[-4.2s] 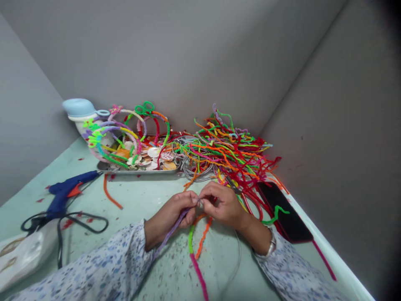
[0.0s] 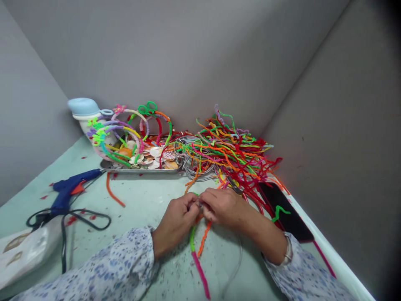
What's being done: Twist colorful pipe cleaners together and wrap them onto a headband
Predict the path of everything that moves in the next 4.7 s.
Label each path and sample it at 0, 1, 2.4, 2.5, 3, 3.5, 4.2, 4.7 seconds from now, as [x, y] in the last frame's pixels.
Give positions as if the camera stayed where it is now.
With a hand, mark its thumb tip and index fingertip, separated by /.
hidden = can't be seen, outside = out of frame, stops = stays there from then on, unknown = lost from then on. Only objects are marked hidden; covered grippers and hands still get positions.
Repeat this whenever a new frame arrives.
purple pipe cleaner: [200, 205] [199, 199] [172, 240] [173, 239] [176, 233] [177, 228] [177, 231] [181, 231]
left hand: [198, 205]/[199, 214] [196, 202]/[198, 205] [204, 197]/[202, 204] [204, 197]/[202, 204] [203, 198]/[203, 206] [202, 198]/[201, 206] [204, 198]/[206, 209] [206, 197]/[204, 208]
right hand: [206, 203]/[204, 206] [200, 188]/[207, 203] [203, 189]/[207, 198] [203, 190]/[207, 198] [206, 189]/[209, 198] [211, 183]/[206, 192] [207, 190]/[206, 192] [211, 182]/[212, 189]

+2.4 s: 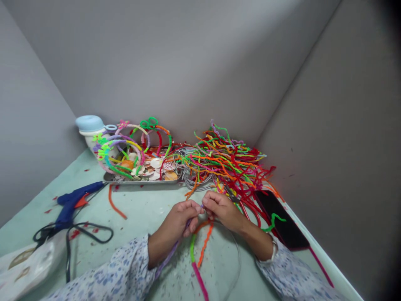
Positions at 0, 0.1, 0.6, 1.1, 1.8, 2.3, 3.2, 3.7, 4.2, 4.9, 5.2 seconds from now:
purple pipe cleaner: [174, 250] [174, 250] [178, 243] [178, 239] [178, 241] [182, 241] [185, 240] [188, 237] [187, 234] [191, 229] [193, 228]
left hand: [203, 207]/[202, 214] [203, 207]/[202, 214] [202, 208]/[202, 216] [201, 208]/[200, 216] [203, 208]/[205, 219] [205, 207]/[203, 218] [208, 208]/[205, 218] [207, 210]/[203, 215] [205, 213]/[202, 215] [206, 210]/[203, 218] [208, 214]/[205, 219]
right hand: [202, 199]/[206, 208] [202, 200]/[206, 208] [205, 199]/[208, 208] [210, 194]/[204, 202] [206, 200]/[205, 202] [210, 193]/[210, 199] [205, 199]/[206, 205] [211, 192]/[213, 198] [213, 193]/[214, 196] [216, 190]/[217, 194] [216, 189]/[217, 193]

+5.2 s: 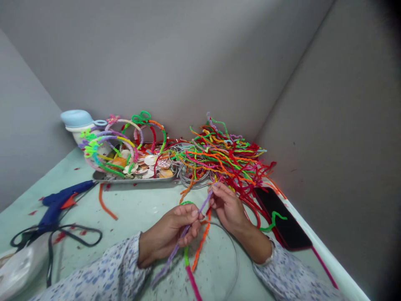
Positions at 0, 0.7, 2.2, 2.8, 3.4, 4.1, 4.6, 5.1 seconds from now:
purple pipe cleaner: [187, 229] [190, 227] [209, 203] [217, 190] [222, 187] [226, 186] stops
left hand: [203, 214]/[199, 219] [204, 213]/[198, 219] [202, 212]/[198, 221] [198, 204]/[195, 216] [199, 204]/[196, 214] [197, 202]/[198, 216] [202, 209]/[199, 210] [198, 210]/[199, 222]
right hand: [212, 187]/[213, 191] [217, 184]/[220, 189] [234, 172]/[236, 177] [246, 167]/[249, 172] [252, 164]/[254, 169] [258, 162]/[259, 169] stops

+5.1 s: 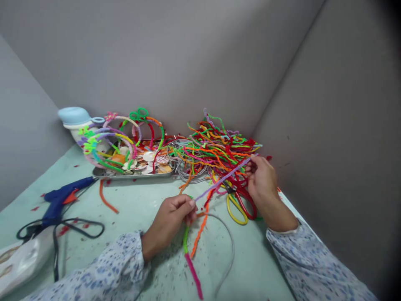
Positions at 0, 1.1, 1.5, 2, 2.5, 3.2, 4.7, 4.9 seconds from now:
purple pipe cleaner: [222, 179] [246, 172] [246, 219] [235, 221] [258, 214] [210, 171] [206, 169] [206, 170]
partly wrapped metal headband: [207, 214] [207, 214] [207, 214] [203, 207] [199, 202] stops
left hand: [196, 202]/[197, 213] [197, 200]/[195, 207] [202, 217]/[201, 215] [197, 207]/[198, 205] [196, 202]/[196, 202] [194, 202]/[194, 198] [196, 202]/[195, 213] [195, 203]/[194, 211]
right hand: [251, 157]/[252, 161] [272, 142]/[272, 148] [216, 179]/[218, 182] [205, 196]/[200, 189] [225, 177]/[216, 167] [200, 188]/[198, 192] [194, 194]/[196, 199] [194, 194]/[197, 200]

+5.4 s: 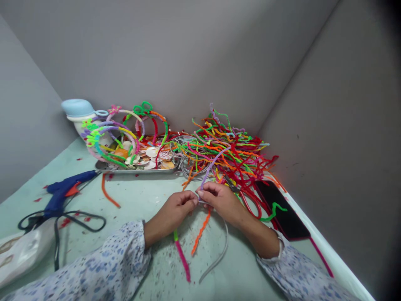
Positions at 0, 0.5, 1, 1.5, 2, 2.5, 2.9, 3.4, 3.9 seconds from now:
purple pipe cleaner: [211, 167] [205, 160] [194, 157] [204, 162] [208, 158] [207, 161] [209, 164] [218, 158] [227, 162]
left hand: [199, 202]/[197, 208] [199, 201]/[196, 209] [198, 200]/[194, 208] [196, 209]/[198, 211] [198, 207]/[200, 208] [198, 205]/[199, 208] [197, 206]/[198, 206] [197, 203]/[198, 207] [198, 202]/[195, 207]
right hand: [198, 192]/[200, 196] [198, 197]/[198, 196] [200, 204]/[196, 196] stops

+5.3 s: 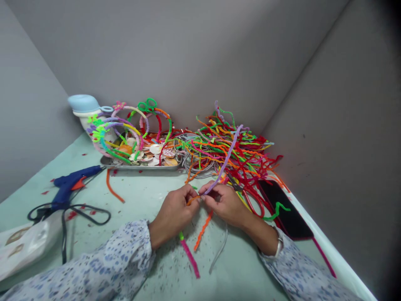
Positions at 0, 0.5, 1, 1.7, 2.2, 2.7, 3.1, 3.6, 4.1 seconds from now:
purple pipe cleaner: [227, 159] [230, 157] [241, 159] [241, 163] [231, 159] [222, 156] [234, 160] [220, 158] [223, 157]

